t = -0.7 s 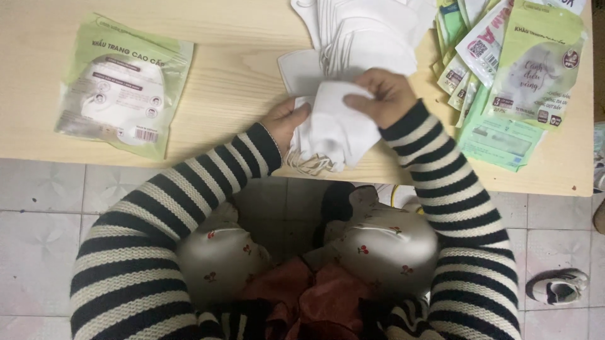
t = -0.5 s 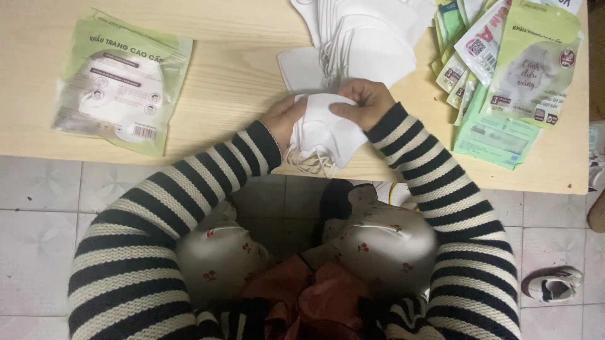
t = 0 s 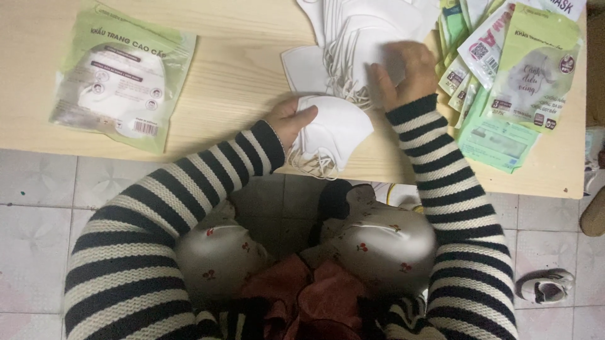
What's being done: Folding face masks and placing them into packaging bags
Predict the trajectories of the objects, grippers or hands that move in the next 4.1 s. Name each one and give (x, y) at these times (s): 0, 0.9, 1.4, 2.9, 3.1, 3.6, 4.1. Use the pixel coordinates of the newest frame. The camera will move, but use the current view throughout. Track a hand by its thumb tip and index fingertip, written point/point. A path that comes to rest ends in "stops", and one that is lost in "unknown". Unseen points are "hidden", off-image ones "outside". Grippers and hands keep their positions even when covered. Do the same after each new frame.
white face mask: (372, 55) (378, 68) (335, 130) hidden hidden hidden hidden
white face mask: hidden hidden (381, 57) (365, 108) (341, 127) (341, 133) (342, 134)
left hand: (317, 109)/(326, 98) (317, 109)/(326, 100) (320, 93)/(327, 97) (318, 105)/(328, 97) (313, 89)/(319, 98) (323, 116)/(329, 101) (323, 115)/(333, 105)
right hand: (375, 61)/(386, 48) (415, 48)/(415, 54) (343, 108)/(346, 104) (383, 89)/(384, 87) (357, 106)/(357, 103) (374, 78)/(393, 51) (385, 65)/(392, 62)

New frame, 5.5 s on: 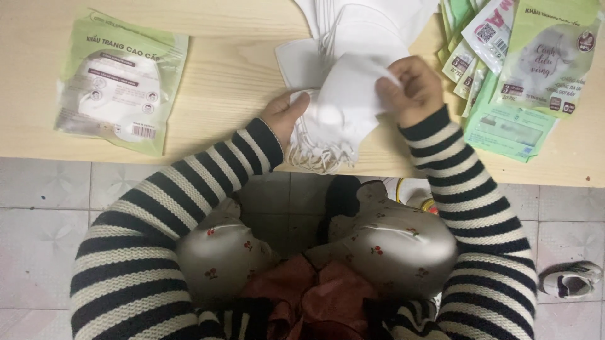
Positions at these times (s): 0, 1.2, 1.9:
white face mask: (353, 96) (342, 129) hidden
white face mask: (369, 34) (369, 34) (368, 69)
left hand: (308, 87)/(317, 93) (314, 118)/(313, 77) (320, 101)/(328, 103)
right hand: (376, 78)/(383, 71) (368, 72)/(402, 21) (403, 53)/(405, 55)

